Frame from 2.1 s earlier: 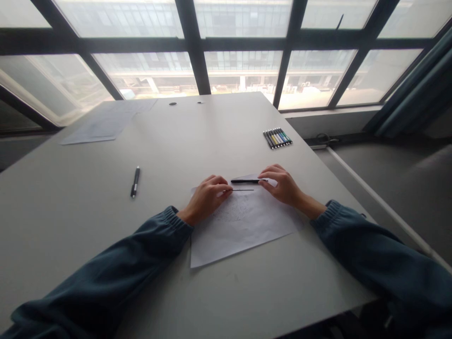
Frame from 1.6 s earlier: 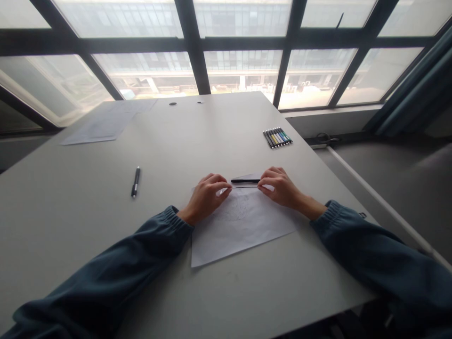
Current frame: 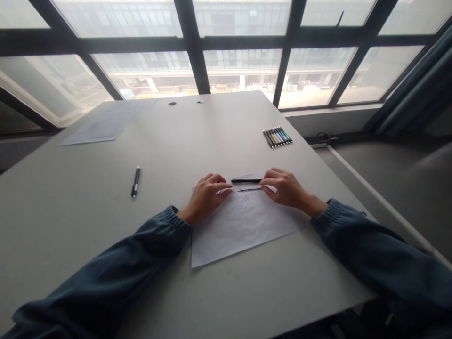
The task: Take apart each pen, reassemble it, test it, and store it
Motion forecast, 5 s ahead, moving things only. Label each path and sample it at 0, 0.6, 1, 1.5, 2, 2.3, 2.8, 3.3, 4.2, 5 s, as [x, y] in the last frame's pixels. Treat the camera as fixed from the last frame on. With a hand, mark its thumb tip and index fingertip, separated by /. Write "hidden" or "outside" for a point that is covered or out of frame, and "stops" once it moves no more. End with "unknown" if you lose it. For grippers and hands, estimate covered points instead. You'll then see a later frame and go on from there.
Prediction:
left hand: [231, 191]/[233, 188] [231, 191]/[232, 192] [231, 190]/[231, 192] [232, 190]/[232, 191] [234, 192]/[236, 193] [234, 192]/[236, 193] [225, 183]/[221, 186] [226, 190]/[218, 194] [231, 183]/[229, 175] [236, 189]/[235, 185]
right hand: [264, 186]/[262, 189] [263, 188]/[263, 192] [262, 187]/[262, 192] [261, 188]/[262, 193] [255, 189]/[257, 193] [255, 191]/[255, 194] [258, 187]/[258, 190] [260, 183]/[259, 187] [260, 184]/[258, 187] [258, 187]/[256, 189]

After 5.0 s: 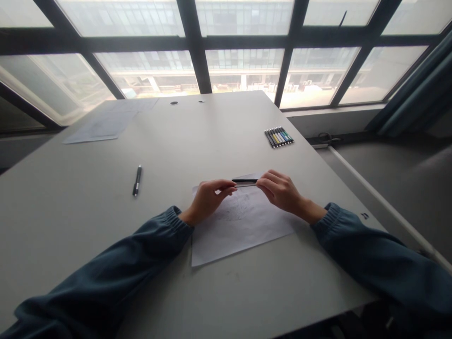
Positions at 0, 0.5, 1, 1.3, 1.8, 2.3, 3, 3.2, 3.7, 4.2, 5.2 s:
black pen: [246, 180] [246, 180] [246, 180] [248, 181] [255, 178] [274, 176] [271, 180] [266, 182] [256, 186] [253, 186] [250, 187]
left hand: [237, 189]/[236, 185] [237, 193]/[238, 191] [236, 193]/[237, 194] [237, 194]/[238, 195] [236, 193]/[236, 194] [229, 186]/[230, 188] [231, 187]/[231, 189] stops
right hand: [259, 187]/[256, 190] [258, 190]/[256, 193] [265, 177]/[257, 174] [258, 184]/[253, 179] [262, 179]/[257, 178] [281, 177]/[276, 177] [278, 180]/[273, 180] [274, 183]/[269, 183] [265, 186]/[260, 186] [264, 187]/[257, 186] [262, 189]/[256, 188]

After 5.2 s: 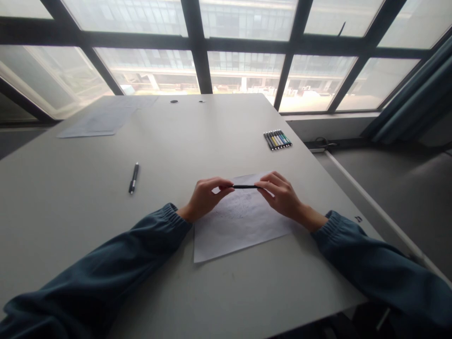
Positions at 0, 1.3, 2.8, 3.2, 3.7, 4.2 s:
left hand: [234, 189]/[233, 186] [236, 193]/[236, 189] [236, 192]/[235, 180] [231, 187]/[224, 198] [234, 190]/[232, 190] [232, 188]/[232, 188]

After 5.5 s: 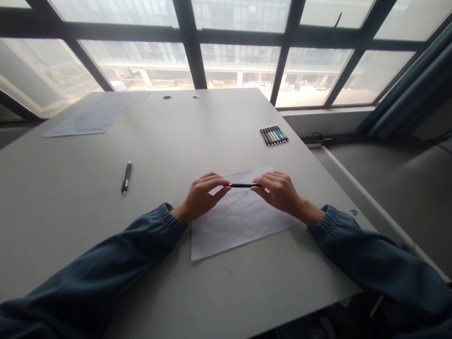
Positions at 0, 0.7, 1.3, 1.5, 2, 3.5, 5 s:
black pen: [246, 186] [273, 175] [276, 182] [281, 184] [277, 175] [270, 184] [247, 181]
left hand: [230, 189]/[231, 186] [218, 179]/[223, 178] [219, 184]/[225, 184] [223, 187]/[228, 186] [224, 187]/[229, 188] [224, 187]/[228, 189] [230, 188]/[230, 186]
right hand: [252, 190]/[254, 188] [286, 153]/[281, 165] [287, 155]/[285, 170] [281, 159]/[273, 166] [269, 169]/[267, 173] [252, 191]/[259, 193] [267, 171]/[254, 178]

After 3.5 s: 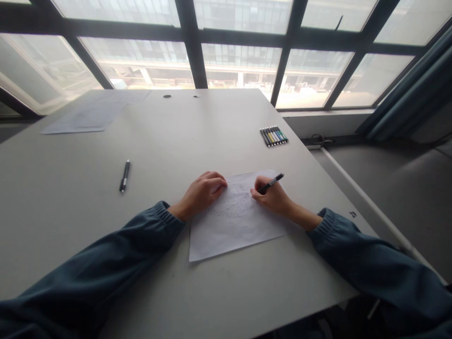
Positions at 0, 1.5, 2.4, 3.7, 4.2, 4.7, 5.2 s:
black pen: [270, 185] [247, 181] [241, 179] [259, 146] [260, 140] stops
left hand: [224, 186]/[227, 189] [229, 187]/[229, 185] [223, 178]/[223, 175] [218, 179]/[225, 175] [219, 180]/[226, 178] stops
right hand: [251, 191]/[259, 193] [266, 171]/[254, 178] [261, 181]/[258, 183] [266, 155]/[266, 156] [265, 150]/[265, 150] stops

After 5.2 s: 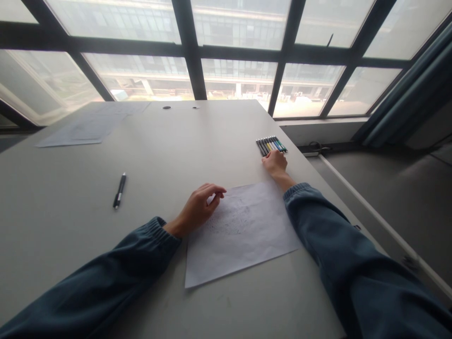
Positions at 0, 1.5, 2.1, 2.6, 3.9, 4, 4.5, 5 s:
black pen with white label: [120, 190] [120, 190] [119, 188] [148, 185] [239, 189] stops
left hand: [219, 195]/[226, 193] [219, 196]/[224, 194] [131, 172]/[124, 175] [156, 171]/[157, 168] [218, 193]/[217, 190] stops
right hand: [265, 159]/[266, 159] [267, 157]/[265, 160] [266, 160]/[265, 162] [267, 160]/[265, 163] [262, 189]/[262, 187] stops

